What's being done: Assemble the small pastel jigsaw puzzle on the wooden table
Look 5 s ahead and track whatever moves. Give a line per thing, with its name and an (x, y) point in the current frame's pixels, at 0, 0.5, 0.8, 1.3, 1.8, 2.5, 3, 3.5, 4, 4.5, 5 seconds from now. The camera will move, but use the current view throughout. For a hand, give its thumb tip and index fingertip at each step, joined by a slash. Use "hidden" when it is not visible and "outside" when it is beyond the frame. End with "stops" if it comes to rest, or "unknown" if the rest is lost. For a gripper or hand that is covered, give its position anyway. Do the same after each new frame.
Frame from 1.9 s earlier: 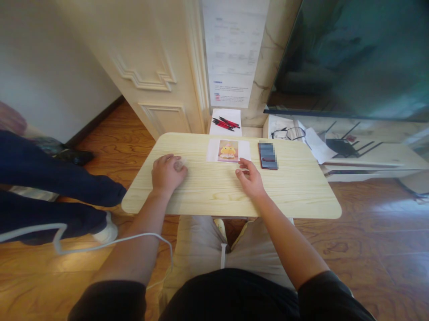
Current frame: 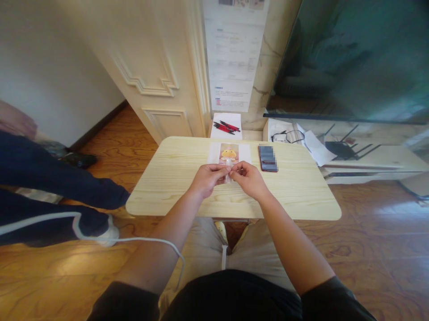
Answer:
left hand: (233, 169)/(230, 170) (234, 171)/(232, 171) (233, 172)/(232, 172) (234, 171)/(229, 178) (231, 172)/(228, 179) (228, 175)/(225, 181) (229, 174)/(227, 181) (228, 173)/(225, 180) (228, 183)/(232, 165) (219, 172)/(226, 166) (222, 165)/(234, 159)
right hand: (230, 173)/(233, 172) (230, 174)/(232, 175) (231, 174)/(231, 176) (234, 174)/(233, 178) (234, 176)/(235, 181) (240, 174)/(240, 178) (234, 174)/(236, 176) (238, 174)/(242, 175) (237, 173)/(241, 174) (235, 173)/(232, 162) (231, 171)/(229, 165)

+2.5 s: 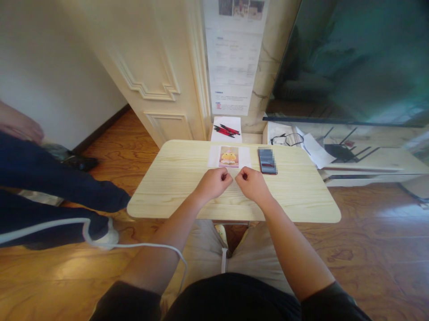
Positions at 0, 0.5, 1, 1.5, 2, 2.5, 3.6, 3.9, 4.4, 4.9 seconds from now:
small clear plastic bag: (234, 179) (233, 178) (232, 178) (229, 177) (225, 176) (226, 170) (231, 172) stops
left hand: (228, 178)/(225, 184) (228, 177)/(227, 184) (228, 175)/(225, 183) (227, 186)/(232, 168) (219, 175)/(226, 169) (222, 168)/(233, 162) (231, 170)/(230, 161) (232, 170)/(229, 160) (232, 170)/(232, 162) (232, 165)/(233, 160)
right hand: (240, 176)/(240, 181) (233, 177)/(235, 178) (238, 176)/(242, 178) (236, 175)/(241, 177) (235, 176)/(232, 165) (231, 174)/(229, 168) (235, 177)/(236, 167) (234, 176)/(236, 169) (236, 171)/(237, 166) (236, 170)/(236, 165)

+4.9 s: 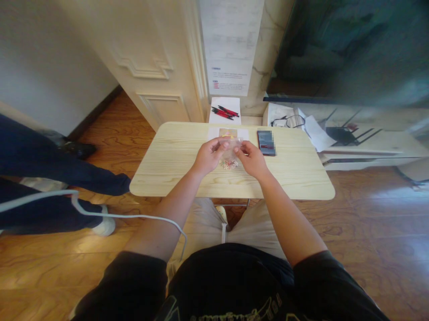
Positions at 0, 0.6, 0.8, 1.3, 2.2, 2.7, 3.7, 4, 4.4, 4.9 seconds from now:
small clear plastic bag: (231, 152) (230, 152) (230, 153) (229, 152) (228, 151) (217, 141) (184, 149) (178, 152) stops
left hand: (230, 144)/(231, 140) (230, 148)/(231, 146) (231, 151)/(231, 146) (231, 150)/(231, 145) (229, 150)/(227, 144) (219, 147)/(214, 146) (179, 149)/(177, 147) (173, 152)/(171, 152) (195, 146)/(190, 138) (224, 157)/(223, 148)
right hand: (234, 149)/(234, 145) (234, 151)/(234, 151) (235, 151)/(235, 153) (235, 153)/(235, 150) (234, 151)/(234, 150) (231, 153)/(232, 149) (237, 159)/(238, 156) (238, 160)/(238, 156) (237, 159)/(236, 155) (230, 159)/(229, 155)

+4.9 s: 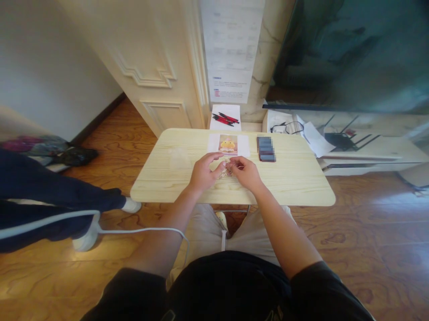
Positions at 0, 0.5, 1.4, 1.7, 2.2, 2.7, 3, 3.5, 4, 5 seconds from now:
left hand: (225, 163)/(224, 155) (191, 162)/(190, 154) (231, 168)/(231, 163) (232, 170)/(233, 165) (225, 168)/(226, 165) (225, 168)/(227, 164) (228, 173)/(230, 167) (228, 171)/(230, 165) (229, 174)/(230, 167) (227, 175)/(229, 165)
right hand: (230, 165)/(229, 161) (205, 167)/(205, 163) (235, 169)/(232, 163) (234, 171)/(231, 165) (235, 170)/(232, 167) (236, 171)/(229, 166) (235, 174)/(228, 166) (236, 173)/(230, 165) stops

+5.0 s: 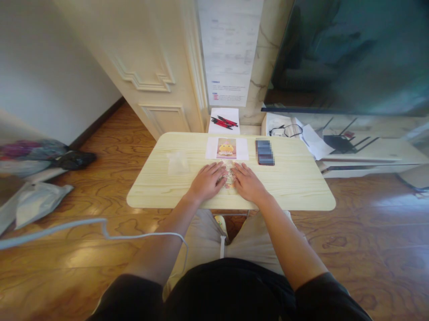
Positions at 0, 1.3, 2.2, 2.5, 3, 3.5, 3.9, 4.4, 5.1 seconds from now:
left hand: (225, 179)/(228, 169) (221, 175)/(220, 171) (226, 178)/(227, 177) (226, 178)/(228, 176) (218, 175)/(221, 174) (226, 179)/(226, 178) (225, 179)/(226, 176) (228, 177)/(227, 178) (226, 181)/(226, 179)

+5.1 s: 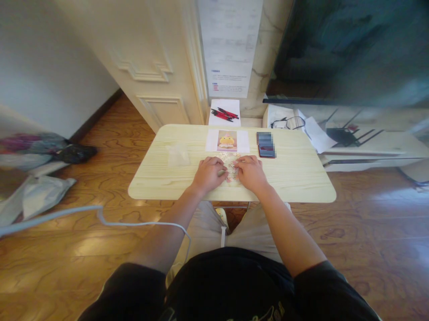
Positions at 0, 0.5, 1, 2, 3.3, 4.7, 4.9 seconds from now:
left hand: (226, 174)/(226, 172) (223, 172)/(225, 168) (223, 173)/(225, 171) (226, 179)/(226, 178) (217, 172)/(216, 165) (214, 172)/(217, 166) (213, 172)/(216, 167)
right hand: (240, 169)/(234, 167) (233, 172)/(232, 171) (232, 169)/(233, 170) (236, 178)/(232, 178) (229, 169)/(229, 172) (228, 172)/(221, 167) (227, 174)/(222, 169)

